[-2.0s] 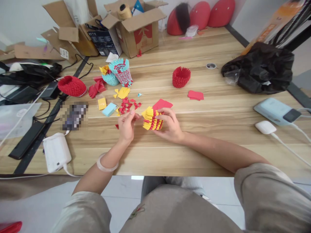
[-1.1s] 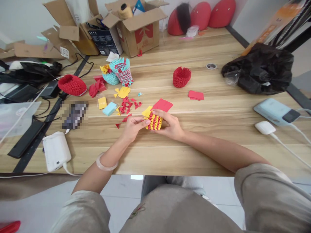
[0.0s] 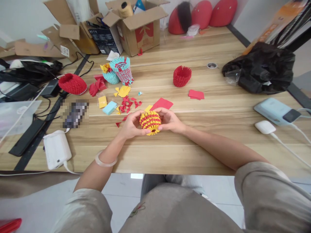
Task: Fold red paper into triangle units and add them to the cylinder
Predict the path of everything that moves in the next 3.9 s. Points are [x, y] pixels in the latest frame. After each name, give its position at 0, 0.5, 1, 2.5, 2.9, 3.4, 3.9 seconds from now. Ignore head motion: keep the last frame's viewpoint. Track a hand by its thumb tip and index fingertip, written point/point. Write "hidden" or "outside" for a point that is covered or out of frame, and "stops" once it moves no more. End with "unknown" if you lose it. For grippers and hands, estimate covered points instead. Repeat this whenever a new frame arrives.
left hand: [151, 132]/[150, 118] [150, 132]/[150, 116] [150, 132]/[150, 117] [146, 113]/[148, 114] [147, 114]/[147, 113] [132, 113]/[140, 104] [138, 114]/[144, 104]
right hand: [157, 131]/[154, 115] [157, 131]/[156, 114] [157, 132]/[153, 117] [157, 113]/[154, 114] [157, 111]/[152, 109] [152, 130]/[152, 111] [151, 132]/[150, 115]

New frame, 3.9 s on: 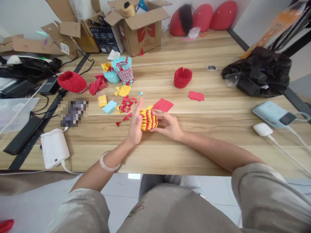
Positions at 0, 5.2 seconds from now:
yellow and red origami cylinder: [149, 120] [151, 91]
right hand: [151, 132]/[150, 115] [161, 115]/[159, 113]

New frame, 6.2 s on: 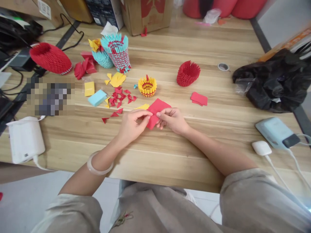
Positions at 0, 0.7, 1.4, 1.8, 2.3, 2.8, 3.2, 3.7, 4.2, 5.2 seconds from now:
left hand: [150, 117]/[153, 115] [157, 119]/[155, 117] [157, 118]/[154, 114] [157, 117]/[156, 113] [156, 117]/[155, 113] [157, 119]/[156, 116] [155, 118]/[155, 116] [155, 118]/[151, 108] [152, 119]/[154, 117] [156, 120]/[155, 117]
right hand: [158, 113]/[158, 119] [157, 118]/[158, 116] [158, 117]/[158, 116] [159, 115]/[159, 117] [159, 116]/[159, 118] [160, 114]/[161, 116] [156, 119]/[158, 121] stops

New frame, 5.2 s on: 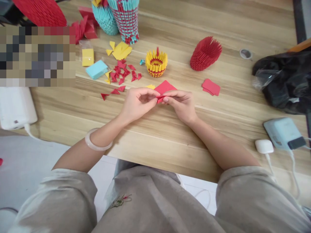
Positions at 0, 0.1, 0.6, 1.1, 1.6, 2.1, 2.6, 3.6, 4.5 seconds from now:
small red paper piece: [161, 98] [161, 98] [162, 97] [162, 97] [163, 97] [161, 99] [160, 97] [154, 104] [161, 102]
right hand: [163, 99]/[163, 97] [164, 98]/[164, 96] [164, 99]/[165, 97] [165, 98]/[166, 97] [165, 98]/[166, 98] [160, 104]/[161, 98] [161, 105]/[160, 95] [165, 107]/[158, 107] [162, 102]/[162, 104]

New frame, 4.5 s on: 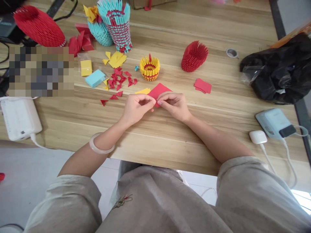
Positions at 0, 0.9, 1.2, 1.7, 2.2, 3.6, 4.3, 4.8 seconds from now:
left hand: [156, 102]/[156, 104] [154, 100]/[152, 103] [154, 100]/[151, 102] [155, 100]/[154, 96] [157, 102]/[158, 99] [158, 103]/[158, 99] [159, 103]/[158, 100] [159, 103]/[157, 102]
right hand: [158, 103]/[158, 105] [163, 104]/[155, 104] [161, 106]/[153, 106] [159, 104]/[156, 104] [159, 100]/[162, 101] [160, 97]/[162, 102] [160, 97]/[162, 103] [160, 98]/[165, 100]

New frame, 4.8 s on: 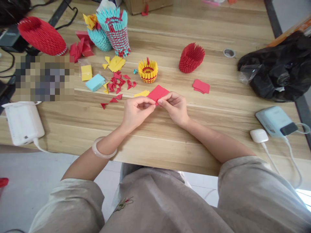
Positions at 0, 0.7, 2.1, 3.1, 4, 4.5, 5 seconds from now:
left hand: [157, 105]/[156, 104] [151, 104]/[153, 106] [155, 105]/[158, 105] [155, 105]/[157, 105] [155, 103]/[154, 98] [156, 104]/[156, 100] [156, 104]/[155, 102]
right hand: [158, 100]/[164, 102] [158, 101]/[155, 107] [158, 104]/[158, 103] [158, 103]/[160, 104] [157, 104]/[156, 105] [156, 105]/[158, 106] [156, 104]/[161, 106]

